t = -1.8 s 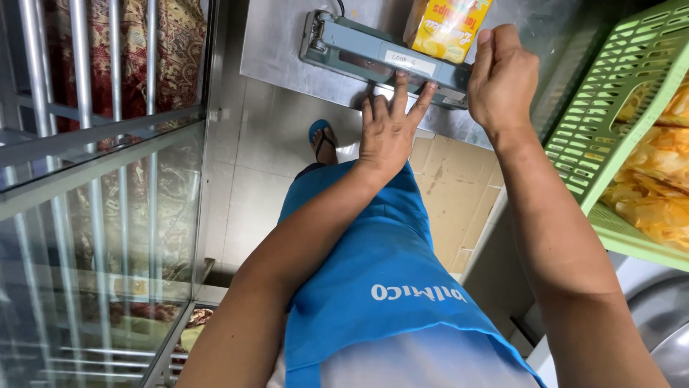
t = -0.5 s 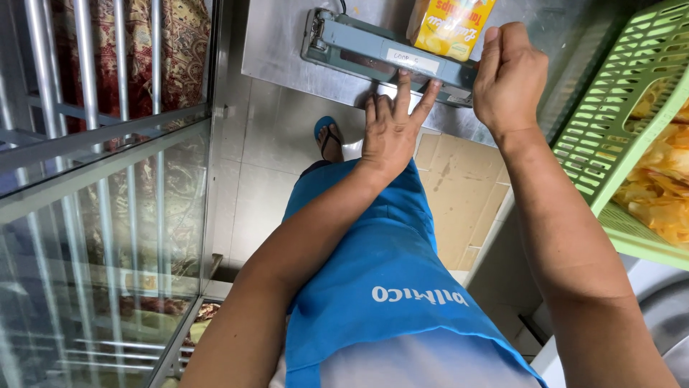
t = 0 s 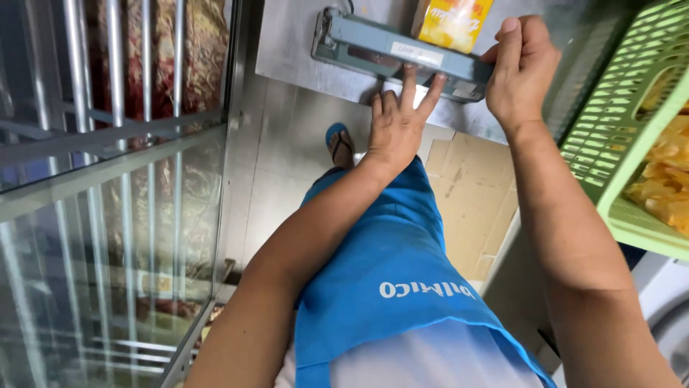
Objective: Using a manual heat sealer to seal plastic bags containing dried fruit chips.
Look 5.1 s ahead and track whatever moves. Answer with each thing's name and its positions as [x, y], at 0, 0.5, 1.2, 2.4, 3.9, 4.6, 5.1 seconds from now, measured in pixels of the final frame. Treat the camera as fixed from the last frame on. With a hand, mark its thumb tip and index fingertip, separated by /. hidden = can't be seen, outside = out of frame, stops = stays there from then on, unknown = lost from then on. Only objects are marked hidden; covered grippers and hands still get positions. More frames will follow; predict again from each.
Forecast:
blue-grey heat sealer arm: [407, 50] outside outside stops
chip bag with yellow label: [452, 19] [430, 19] outside outside hidden hidden hidden
left hand: [407, 111]/[441, 76] [408, 113]/[442, 72] [403, 110]/[418, 78] outside unknown
right hand: [511, 20]/[501, 42] [433, 18]/outside [431, 66]/[428, 62] [481, 68]/[475, 55] [448, 93]/[450, 76] [442, 111]/[440, 97] [518, 137]/[515, 129]

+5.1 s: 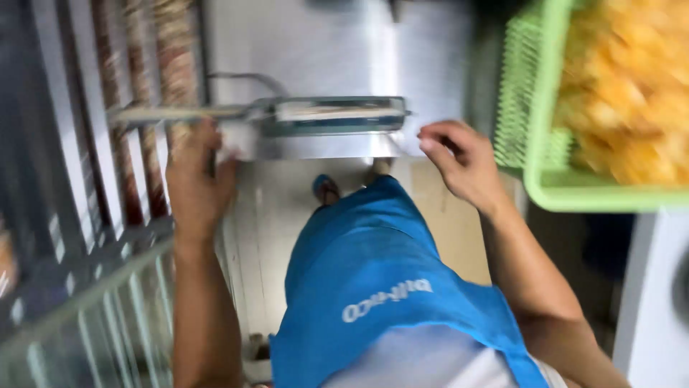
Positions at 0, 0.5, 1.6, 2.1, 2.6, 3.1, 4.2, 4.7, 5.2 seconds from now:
chip bag with yellow label: hidden [631, 97] outside outside outside outside outside outside outside
left hand: [228, 156]/[209, 130] [435, 148]/[442, 119] outside outside outside outside outside outside outside
right hand: [426, 141]/[424, 136] [627, 114]/[645, 107] outside outside outside outside outside outside outside

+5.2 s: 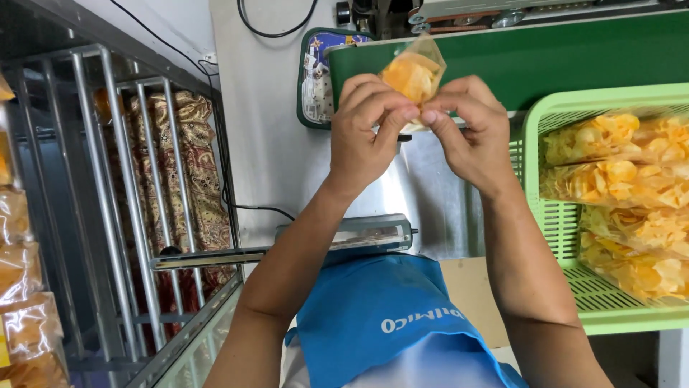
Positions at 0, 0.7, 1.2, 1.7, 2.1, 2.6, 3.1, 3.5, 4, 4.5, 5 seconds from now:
chip bag with yellow label: [412, 78] [411, 110] [412, 107] [414, 104] [419, 101] [421, 100] [422, 100] [423, 102] [424, 109] [436, 134] [386, 201]
left hand: [413, 104]/[410, 107] [408, 100]/[407, 99] [417, 108]/[415, 97] [415, 76]/[404, 67] [421, 69]/[409, 59] [425, 75]/[422, 80] [420, 74]/[420, 57] [420, 70]/[421, 68] [413, 75]/[421, 71] [423, 118]/[428, 115] [362, 189]/[372, 188]
right hand: [423, 110]/[422, 109] [428, 108]/[429, 102] [431, 106]/[435, 98] [432, 94]/[438, 88] [437, 77]/[443, 81] [435, 77]/[439, 75] [443, 79]/[465, 43] [453, 68]/[453, 63] [453, 73]/[454, 68] [461, 115]/[464, 114] [405, 186]/[402, 190]

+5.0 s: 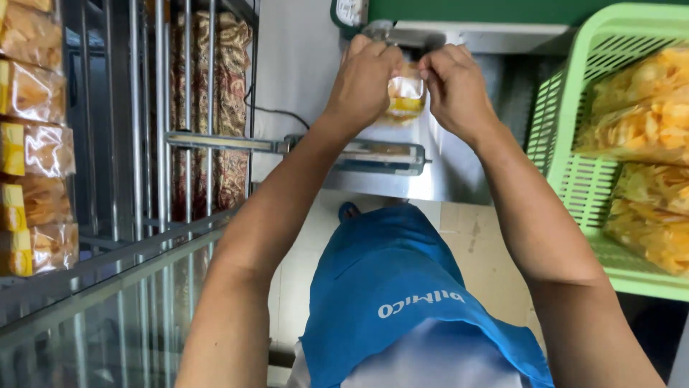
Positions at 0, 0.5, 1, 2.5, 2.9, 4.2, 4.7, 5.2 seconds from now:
blue-grey heat sealer arm: [224, 142] [224, 142] [224, 142] [224, 142] [224, 142] [224, 142] [250, 147] [336, 151]
chip bag with yellow label: [405, 92] [376, 114] [377, 126] [374, 129] [378, 128] [393, 114] [382, 119] [379, 118]
left hand: [382, 75]/[393, 75] [359, 141]/[363, 144] [350, 159]/[360, 158] [359, 188]/[377, 159] [353, 191]/[377, 160] [357, 189]/[374, 175] [368, 186]/[375, 161] [362, 189]/[378, 161]
right hand: [428, 74]/[424, 78] [391, 145]/[387, 147] [385, 160]/[381, 156] [380, 164]/[377, 159] [397, 136]/[399, 135] [301, 124]/[312, 125] [255, 154]/[258, 145] [376, 132]/[406, 140]

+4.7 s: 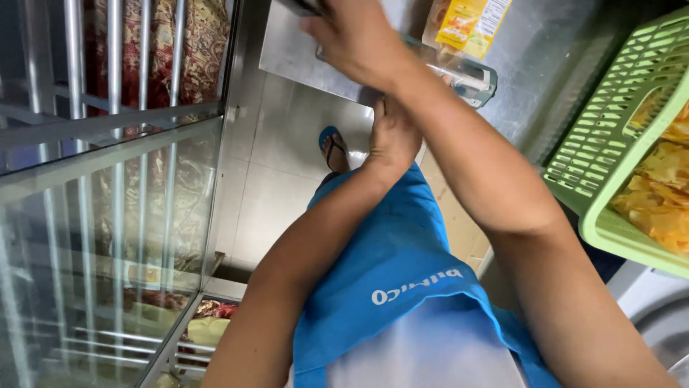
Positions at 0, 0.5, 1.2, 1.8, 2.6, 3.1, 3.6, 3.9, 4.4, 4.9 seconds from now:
blue-grey heat sealer arm: [305, 8] [413, 52] [413, 52] [414, 51] [415, 48] [415, 49] [415, 49] [419, 53] [375, 4] [236, 6]
chip bag with yellow label: [468, 22] [467, 19] [466, 21] [465, 23] [467, 23] [467, 24] [468, 22] [471, 17] [441, 37] [473, 7]
left hand: [416, 109]/[441, 78] [406, 111]/[447, 78] [409, 111]/[446, 78] [410, 111]/[446, 80] [411, 109]/[446, 80] [411, 110]/[445, 81] [411, 108]/[446, 82] [411, 110]/[446, 81] [410, 116]/[446, 81] [404, 123]/[416, 112]
right hand: [308, 23]/[314, 10] [474, 35]/[499, 58] [488, 34]/[497, 70] [493, 36]/[497, 71] [496, 35]/[500, 71] [498, 37]/[500, 73] [498, 38]/[501, 74] [510, 38]/[504, 74] [438, 12]/[449, 17] [272, 44]/[264, 8]

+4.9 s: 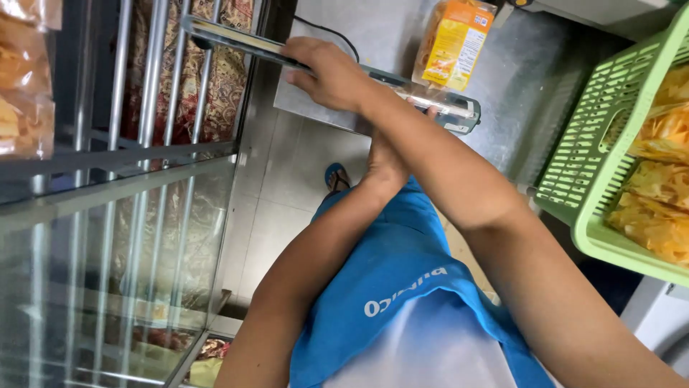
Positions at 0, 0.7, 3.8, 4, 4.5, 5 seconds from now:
left hand: [402, 145]/[412, 135] [467, 40]/[431, 9] unknown
right hand: [287, 76]/[280, 49] [460, 107]/[456, 97] [517, 149]/[519, 142] [662, 144]/[648, 156] outside outside

